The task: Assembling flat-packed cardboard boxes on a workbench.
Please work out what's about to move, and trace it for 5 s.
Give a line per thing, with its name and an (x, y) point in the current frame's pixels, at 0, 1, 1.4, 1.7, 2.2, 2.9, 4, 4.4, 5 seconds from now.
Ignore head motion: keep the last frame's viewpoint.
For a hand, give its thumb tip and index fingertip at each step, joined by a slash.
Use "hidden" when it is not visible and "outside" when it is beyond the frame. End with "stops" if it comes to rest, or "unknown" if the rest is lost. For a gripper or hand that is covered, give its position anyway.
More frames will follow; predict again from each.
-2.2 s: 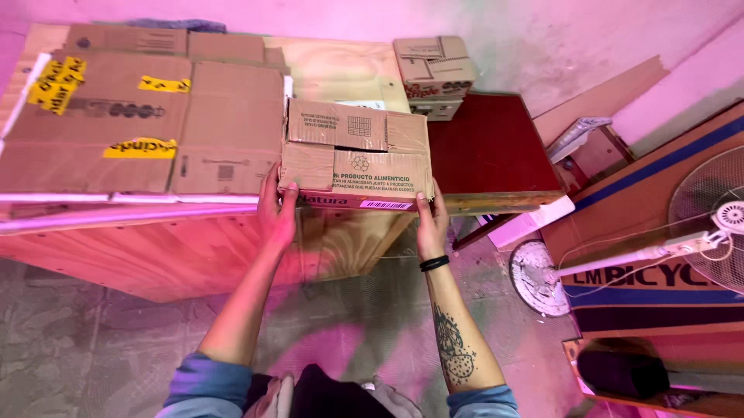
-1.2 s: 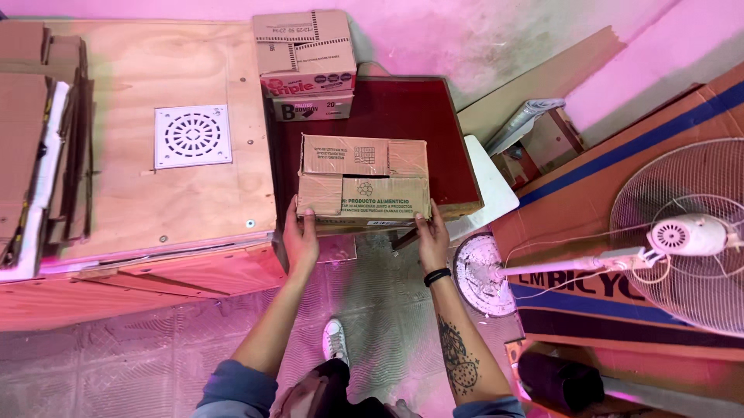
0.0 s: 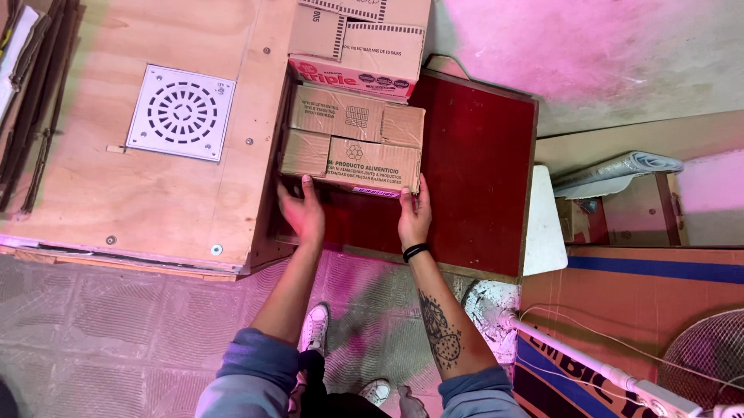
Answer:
small brown Natura cardboard box: (352, 142) (351, 164) stops
brown cardboard box with yellow tape: (5, 23) (5, 23) (5, 23) (5, 23) (5, 23) (28, 45) outside outside outside
flattened white cardboard box: (16, 52) (16, 52) (16, 52) (16, 52) (16, 52) (16, 52) outside outside outside
left hand: (306, 178)/(280, 181) (322, 261)/(321, 242) (238, 310)/(237, 284) (107, 340)/(105, 308) outside outside outside outside outside
right hand: (407, 188)/(423, 173) (376, 262)/(388, 239) (330, 319)/(339, 291) (246, 341)/(251, 309) (34, 302)/(42, 267) outside outside outside outside

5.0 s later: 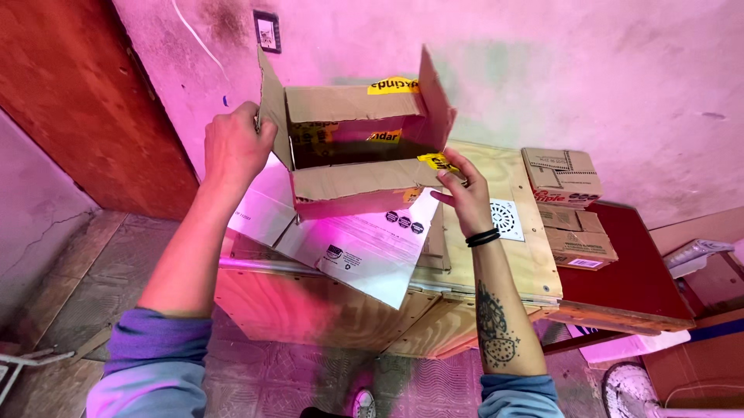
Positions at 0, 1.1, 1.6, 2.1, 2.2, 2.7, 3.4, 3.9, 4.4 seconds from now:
brown cardboard box with yellow tape: (355, 145) (377, 182) (375, 177) (371, 181) (370, 183) (368, 183) (363, 188) (359, 182) (358, 182)
left hand: (264, 124)/(257, 122) (276, 161)/(269, 122) (290, 144)/(289, 121) (340, 122)/(312, 138) (346, 140)/(321, 133) (348, 163)/(343, 148) (319, 123)/(305, 100) (334, 75)/(285, 75) (308, 75)/(312, 76)
right hand: (439, 172)/(448, 149) (454, 205)/(485, 184) (441, 197)/(444, 184) (439, 200)/(438, 185) (439, 202)/(438, 186) (436, 205)/(436, 191) (430, 211)/(431, 197) stops

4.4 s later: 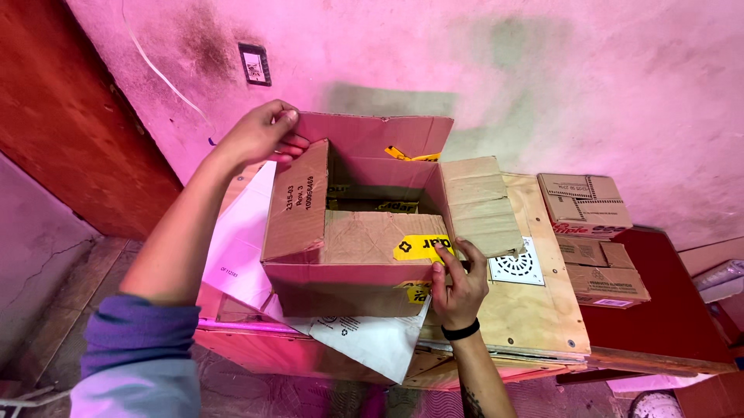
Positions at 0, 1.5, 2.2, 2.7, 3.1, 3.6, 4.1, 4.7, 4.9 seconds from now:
brown cardboard box with yellow tape: (358, 223) (357, 216) (355, 214) (355, 212) (355, 217) (349, 215) (355, 197) (361, 258) (362, 264)
left hand: (297, 115)/(302, 115) (423, 235)/(416, 204) (427, 253)/(426, 234) (419, 231)/(420, 205) (335, 192)/(306, 154) (278, 210)/(272, 188) (252, 248)/(257, 229) (274, 296)/(275, 276) (251, 262)/(261, 248)
right hand: (439, 263)/(439, 245) (445, 246)/(445, 231) (445, 238)/(437, 223) (428, 240)/(435, 246) (422, 236)/(449, 215) (422, 239)/(442, 215) (447, 254)/(442, 242) (434, 283)/(436, 269) (456, 292)/(456, 285)

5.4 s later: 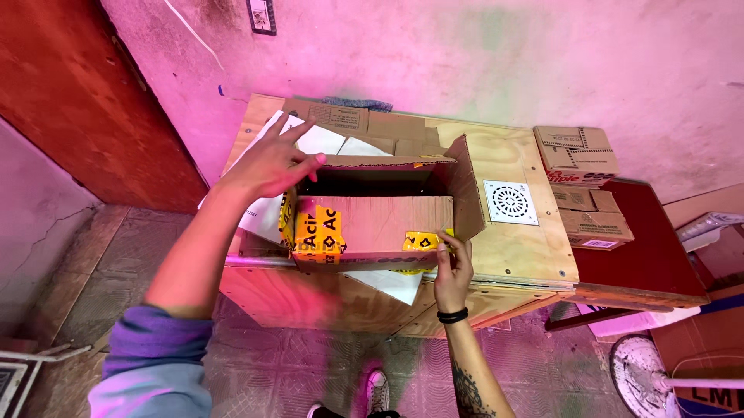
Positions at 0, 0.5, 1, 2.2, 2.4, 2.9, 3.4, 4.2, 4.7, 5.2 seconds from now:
brown cardboard box with yellow tape: (372, 211) (376, 205) (376, 204) (367, 209) (367, 210) (367, 209) (369, 210) (365, 211) (370, 212) (476, 239)
left hand: (326, 158)/(317, 184) (326, 123)/(322, 139) (325, 171)/(316, 136) (430, 227)/(414, 210) (433, 233)/(424, 207) (430, 243)/(426, 217) (434, 232)/(430, 204) (310, 237)/(283, 212) (312, 252)/(287, 229) (417, 275)/(393, 241)
right hand: (443, 245)/(439, 236) (434, 242)/(437, 231) (430, 245)/(442, 231) (424, 248)/(440, 234) (427, 251)/(435, 239) (417, 252)/(441, 235) (434, 240)/(437, 225) (427, 231)/(446, 212) (442, 245)/(455, 224) (545, 298)/(558, 275)

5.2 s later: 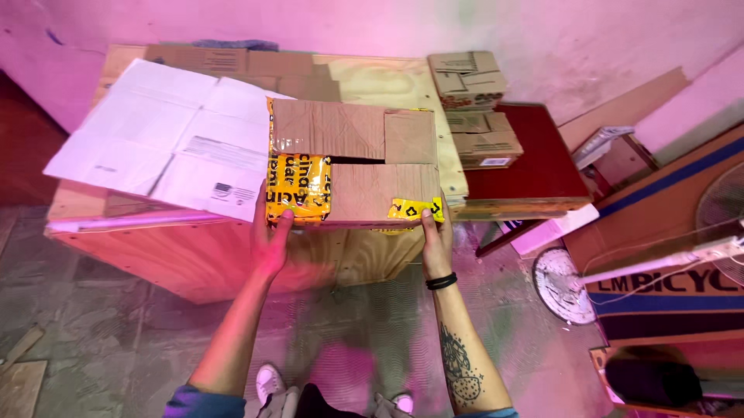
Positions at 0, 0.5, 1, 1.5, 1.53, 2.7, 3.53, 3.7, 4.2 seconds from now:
brown cardboard box with yellow tape: (353, 164) (507, 206) (566, 189) (581, 143) (579, 140) (523, 96) (528, 104) (524, 110) (515, 107)
left hand: (292, 205)/(269, 178) (454, 235)/(428, 207) (520, 204)/(494, 182) (540, 158)/(515, 143) (539, 156)/(514, 142) (501, 119)/(482, 110) (508, 130)/(487, 124) (502, 134)/(482, 128) (493, 127)/(474, 120)
right hand: (426, 211)/(441, 190) (566, 252)/(574, 237) (620, 231)/(631, 224) (628, 177)/(638, 170) (625, 174)/(635, 166) (558, 117)/(562, 111) (567, 125)/(571, 119) (561, 125)/(564, 120) (549, 122)/(554, 116)

